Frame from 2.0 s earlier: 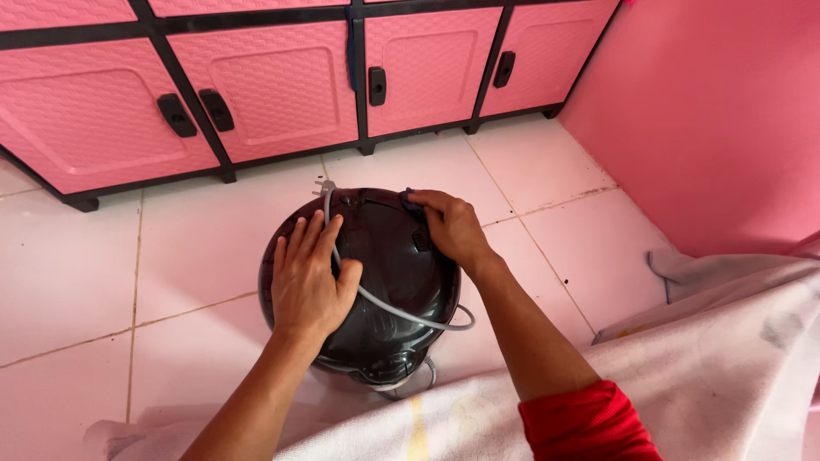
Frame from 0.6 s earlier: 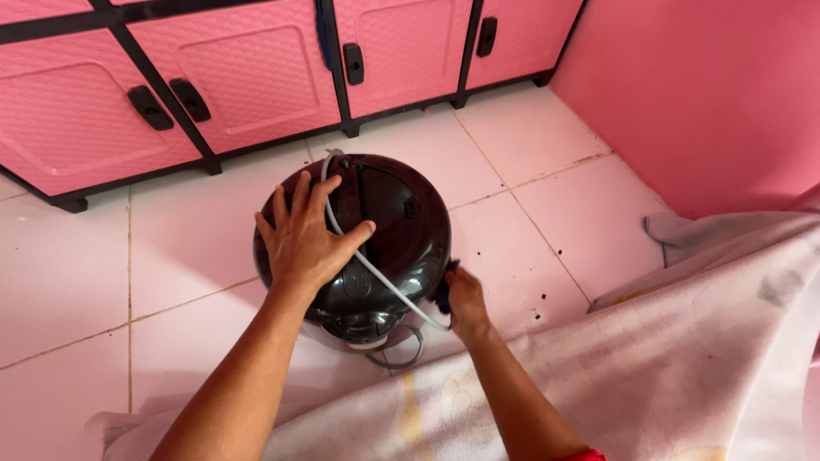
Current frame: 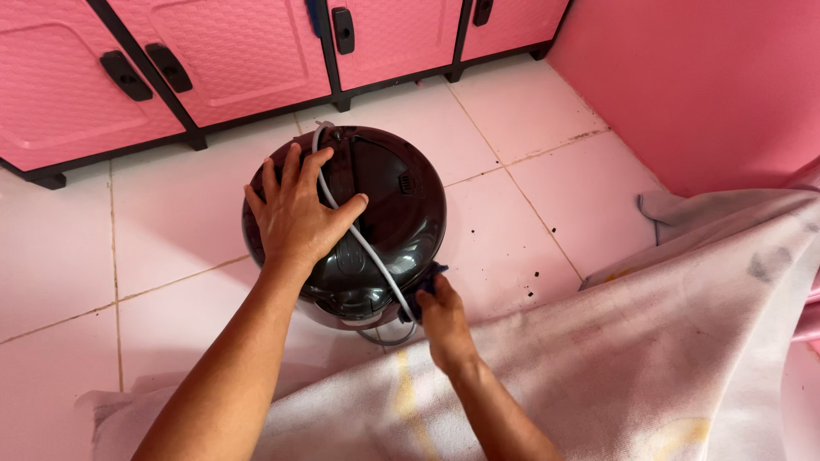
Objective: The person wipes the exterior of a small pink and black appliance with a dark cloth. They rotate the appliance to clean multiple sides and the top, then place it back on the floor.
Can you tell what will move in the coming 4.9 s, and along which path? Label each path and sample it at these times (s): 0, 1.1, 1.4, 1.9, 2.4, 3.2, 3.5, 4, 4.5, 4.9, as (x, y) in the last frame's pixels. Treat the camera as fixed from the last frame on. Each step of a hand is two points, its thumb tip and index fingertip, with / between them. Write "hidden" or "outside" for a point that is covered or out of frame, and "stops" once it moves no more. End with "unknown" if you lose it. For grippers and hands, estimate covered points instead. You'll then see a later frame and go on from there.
dark blue cloth: (427, 288) (425, 294) (453, 226) (447, 205) (446, 233) (456, 248) (442, 258) (432, 259) (421, 245) (410, 231)
grey power cord: (368, 250) (368, 246) (358, 262) (340, 289) (294, 306) (314, 342) (296, 346) (294, 339) (383, 167) (378, 163)
left hand: (366, 205)/(326, 150) (360, 206)/(325, 149) (360, 215)/(339, 149) (364, 200)/(347, 144) (344, 225)/(370, 166) (348, 203)/(364, 154) (341, 211)/(366, 152) (347, 213)/(367, 148) (350, 224)/(387, 162) (346, 224)/(381, 157)
right hand: (424, 292)/(415, 281) (419, 290)/(425, 281) (456, 229)/(451, 223) (458, 212)/(447, 198) (450, 243)/(438, 232) (460, 239)/(451, 240) (446, 251)/(438, 239) (436, 243)/(420, 241) (416, 197)/(403, 203) (427, 242)/(417, 241)

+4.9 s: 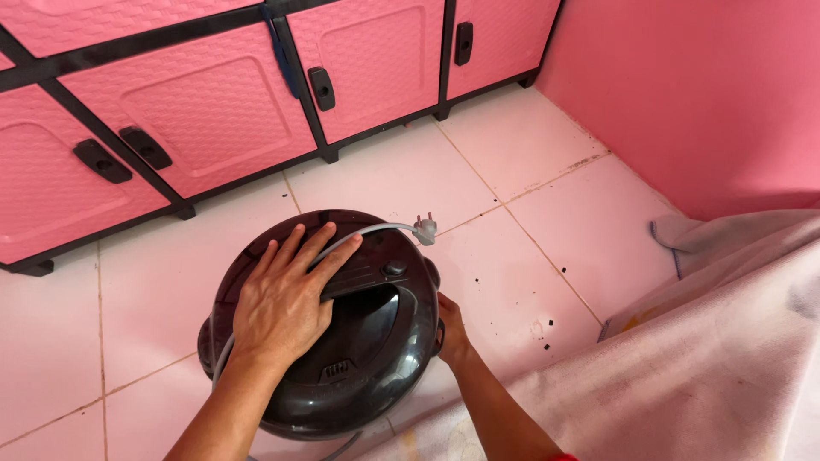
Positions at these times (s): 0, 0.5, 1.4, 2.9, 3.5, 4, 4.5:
pink and black rice cooker: (327, 324) (309, 334) (339, 331) (340, 325) (348, 319) (339, 324) (370, 314)
dark blue cloth: (403, 298) (375, 283) (366, 266) (369, 301) (315, 341) (391, 326) (485, 299)
grey power cord: (359, 233) outside (273, 440) (280, 451) (291, 450) (287, 458) (328, 407)
left hand: (329, 303)/(360, 228) (322, 303)/(341, 239) (279, 283)/(286, 255) (266, 283)/(276, 257) (273, 281)/(282, 254) (354, 306)/(314, 221) (326, 254)/(294, 208)
right hand: (427, 294)/(415, 293) (381, 289)/(363, 260) (393, 277)/(364, 241) (376, 330)/(350, 319) (347, 382)/(305, 369) (402, 360)/(386, 334) (514, 296)/(503, 267)

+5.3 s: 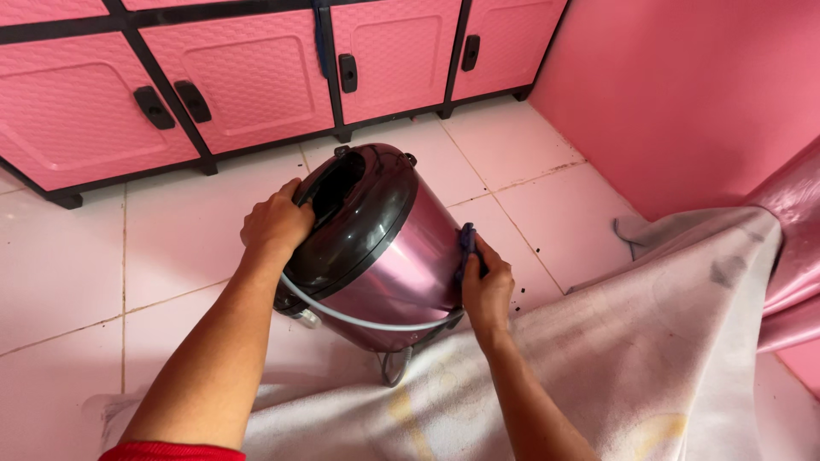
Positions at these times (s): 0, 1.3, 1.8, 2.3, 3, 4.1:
dark blue cloth: (466, 250) (404, 319) (424, 303) (405, 312) (429, 208) (380, 285)
grey power cord: (346, 318) (321, 331) (321, 346) (316, 342) (322, 349) (320, 341)
left hand: (307, 205)/(296, 179) (294, 216)/(290, 180) (296, 217)/(303, 177) (287, 218)/(288, 179) (297, 220)/(302, 180) (320, 207)/(329, 172)
right hand: (467, 262)/(468, 241) (406, 344)/(391, 337) (428, 330)/(410, 320) (408, 339)/(390, 326) (439, 230)/(428, 194) (387, 328)/(350, 309)

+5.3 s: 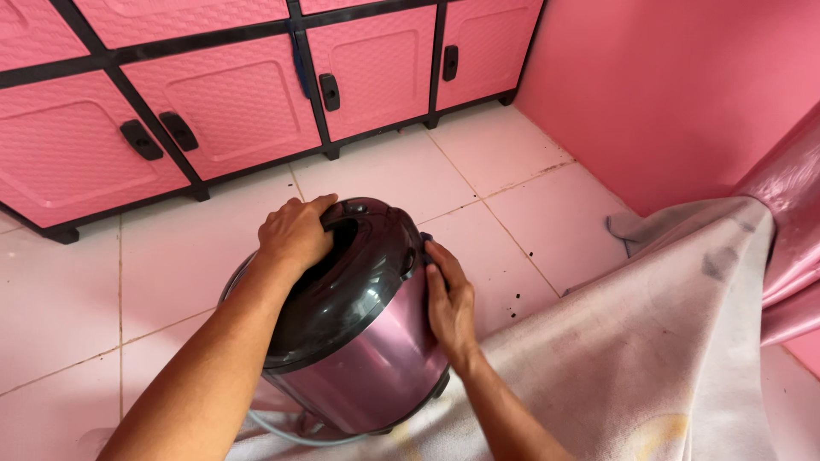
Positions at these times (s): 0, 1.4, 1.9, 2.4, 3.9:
pink and black rice cooker: (348, 314) (358, 291) (353, 292) (380, 283) (359, 310)
dark blue cloth: (425, 243) (442, 325) (446, 284) (439, 238) (422, 238)
left hand: (328, 231)/(333, 198) (357, 280)/(363, 225) (353, 250)/(350, 255) (311, 244)/(323, 246) (273, 264)/(298, 280)
right hand: (434, 270)/(427, 250) (447, 312)/(442, 302) (451, 297)/(448, 280) (445, 283)/(447, 250) (434, 233)/(423, 216)

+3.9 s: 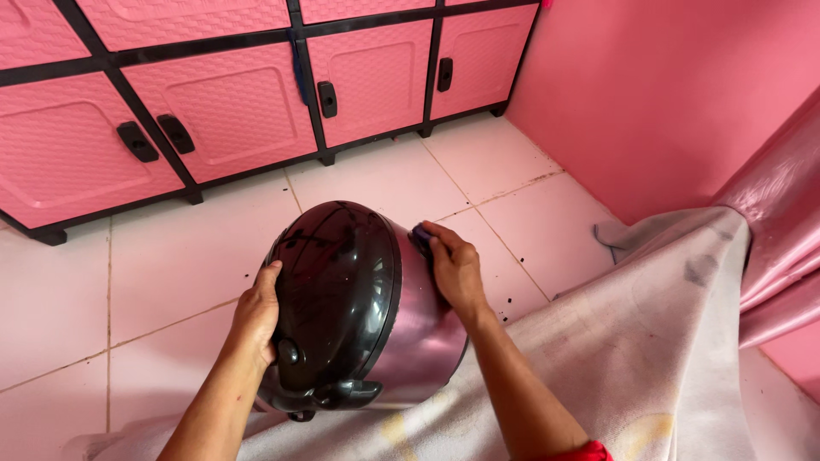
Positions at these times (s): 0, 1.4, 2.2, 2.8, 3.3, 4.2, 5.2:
pink and black rice cooker: (359, 307) (350, 289) (342, 292) (354, 304) (346, 311) (328, 306) (338, 264)
dark blue cloth: (422, 238) (394, 235) (367, 220) (394, 221) (429, 244) (436, 345) (428, 253)
left hand: (277, 261)/(299, 278) (282, 233)/(270, 282) (272, 249)/(260, 294) (299, 272)/(289, 291) (263, 277)/(269, 297) (229, 276)/(240, 309) (361, 227)/(328, 252)
right hand: (434, 233)/(423, 216) (403, 262)/(398, 237) (383, 231)/(378, 207) (403, 218)/(388, 215) (445, 255)/(433, 240) (434, 320)/(425, 311) (433, 259)/(427, 245)

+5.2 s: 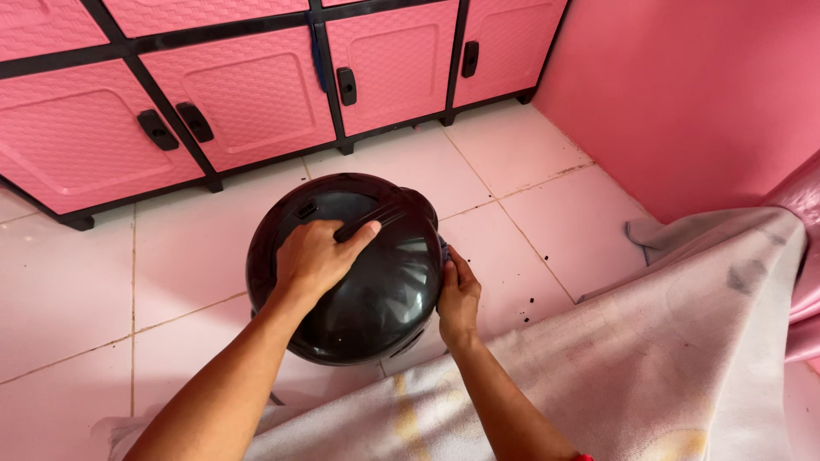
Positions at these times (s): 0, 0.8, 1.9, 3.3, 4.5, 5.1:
dark blue cloth: (445, 255) (399, 230) (338, 233) (375, 266) (390, 282) (377, 292)
grey power cord: hidden hidden (191, 328) (224, 340) (231, 359) (229, 358)
left hand: (374, 229)/(340, 254) (355, 219)/(350, 226) (281, 217)/(286, 208) (316, 246)/(331, 233) (320, 249)/(330, 246) (321, 247)/(330, 245)
right hand: (449, 262)/(443, 246) (403, 233)/(392, 213) (347, 240)/(337, 221) (395, 298)/(372, 282) (380, 306)/(377, 280) (373, 308)/(369, 295)

